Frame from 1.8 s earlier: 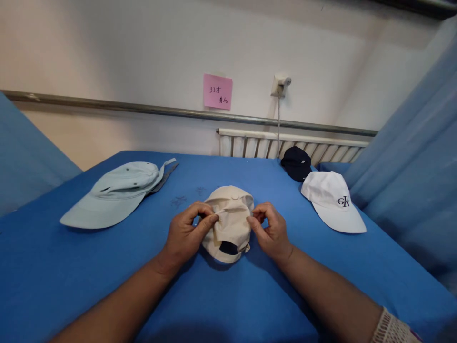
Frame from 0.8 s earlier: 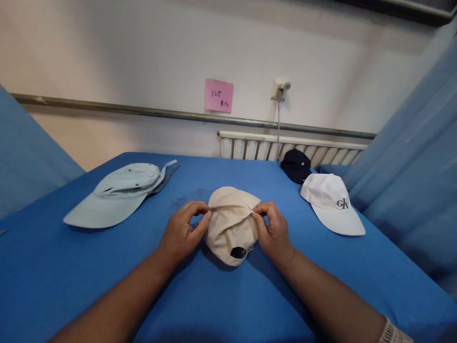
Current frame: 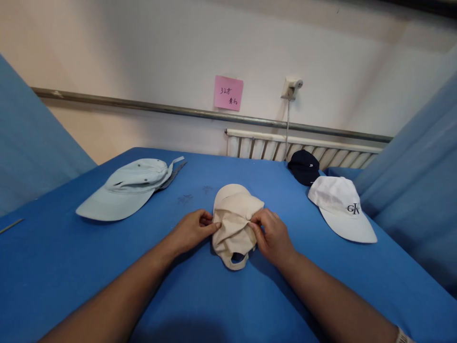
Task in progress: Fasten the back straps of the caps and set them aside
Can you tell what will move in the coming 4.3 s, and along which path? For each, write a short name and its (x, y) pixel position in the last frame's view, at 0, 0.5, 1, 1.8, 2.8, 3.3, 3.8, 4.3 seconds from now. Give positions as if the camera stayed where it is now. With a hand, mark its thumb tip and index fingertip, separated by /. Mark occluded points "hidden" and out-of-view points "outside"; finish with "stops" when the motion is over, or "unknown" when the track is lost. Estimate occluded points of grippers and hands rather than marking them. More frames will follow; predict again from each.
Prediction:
beige baseball cap: (236, 225) (234, 225) (225, 226) (233, 223) (232, 226) (231, 224) (228, 226) (222, 223)
left hand: (221, 224)/(214, 222) (220, 218)/(217, 220) (206, 206)/(202, 212) (214, 208)/(209, 214) (222, 221)/(217, 230) (221, 221)/(216, 231) (217, 221)/(211, 225) (210, 210)/(207, 213)
right hand: (253, 223)/(252, 226) (250, 224)/(250, 227) (262, 218)/(259, 217) (255, 223)/(258, 232) (243, 244)/(249, 238) (236, 255)/(238, 263) (226, 278)/(232, 285) (246, 228)/(244, 225)

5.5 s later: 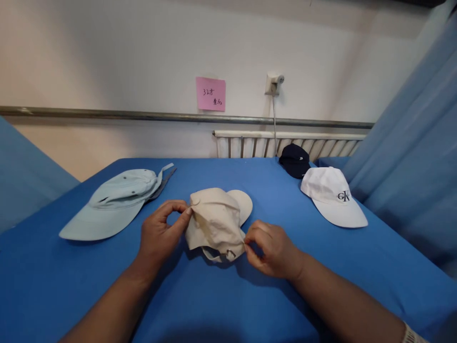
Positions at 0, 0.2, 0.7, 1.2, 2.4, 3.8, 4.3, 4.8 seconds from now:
beige baseball cap: (217, 223) (219, 228) (221, 231) (229, 242) (234, 242) (219, 219) stops
left hand: (189, 211)/(188, 214) (195, 214)/(193, 217) (201, 219)/(199, 222) (206, 224)/(206, 226) (204, 246)/(198, 247) unknown
right hand: (249, 249)/(247, 247) (242, 254)/(243, 251) (239, 244)/(240, 248) (240, 272)/(240, 273) (258, 227)/(259, 232) (231, 215)/(235, 218) stops

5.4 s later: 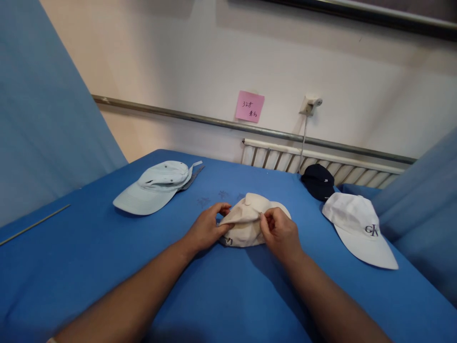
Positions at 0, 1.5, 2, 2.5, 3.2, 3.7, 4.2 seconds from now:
beige baseball cap: (249, 220) (248, 240) (245, 239) (258, 230) (260, 229) stops
left hand: (233, 225)/(232, 208) (230, 225)/(234, 218) (224, 214)/(230, 213) (232, 223)/(235, 223) (239, 222)/(241, 221) (230, 214)/(234, 214) (229, 223)/(232, 218)
right hand: (264, 217)/(265, 219) (273, 235)/(275, 237) (275, 235)/(276, 238) (277, 232)/(284, 236) (282, 237)/(284, 241) (287, 238)/(293, 244) (291, 231)/(294, 238)

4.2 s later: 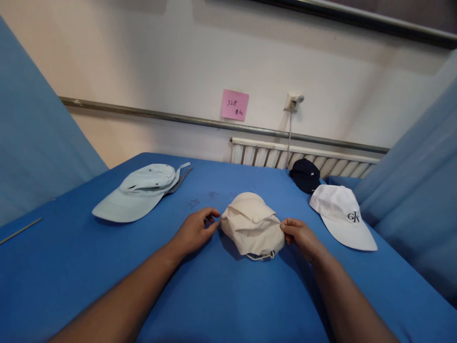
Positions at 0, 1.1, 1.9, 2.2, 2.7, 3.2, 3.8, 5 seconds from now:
beige baseball cap: (252, 226) (244, 238) (253, 237) (253, 237) (253, 238) (240, 237) (221, 224) hidden
left hand: (218, 223)/(221, 219) (218, 217)/(218, 221) (223, 223)/(226, 219) (232, 229)/(237, 230) (230, 230)/(235, 230) (217, 220)/(219, 223) (197, 202)/(198, 204) (211, 217)/(212, 219)
right hand: (279, 225)/(283, 232) (262, 248)/(268, 247) (267, 230)/(271, 236) (263, 232)/(266, 237) (263, 232)/(266, 238) (268, 222)/(267, 226) (255, 208)/(258, 212) unknown

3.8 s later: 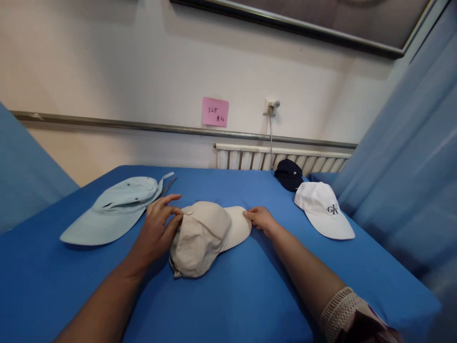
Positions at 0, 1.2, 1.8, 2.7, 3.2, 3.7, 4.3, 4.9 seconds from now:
beige baseball cap: (206, 235) hidden hidden (265, 176) stops
light blue baseball cap: (116, 209) (116, 209) (116, 209) (116, 209) (116, 209) (149, 205) (184, 201) (228, 228)
left hand: (180, 216)/(182, 217) (198, 228)/(200, 231) (199, 227)/(200, 230) (199, 231)/(201, 230) unknown

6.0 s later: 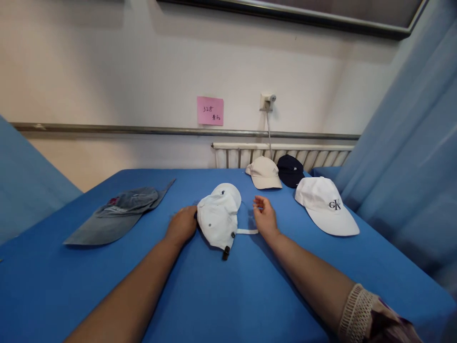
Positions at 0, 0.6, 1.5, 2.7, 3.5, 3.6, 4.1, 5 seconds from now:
light blue baseball cap: (219, 216) (225, 209) stops
left hand: (198, 216)/(203, 211) (216, 222)/(217, 215) (232, 243)/(232, 240) (217, 225)/(211, 227) (227, 232)/(229, 229) (227, 232)/(228, 229) (227, 232)/(228, 230) (227, 235)/(229, 234)
right hand: (253, 207)/(254, 198) (240, 222)/(237, 222) (239, 214)/(242, 217) (223, 250)/(229, 231) (237, 244)/(236, 234) (239, 241)/(237, 234) (239, 241)/(237, 235) (249, 228)/(247, 225)

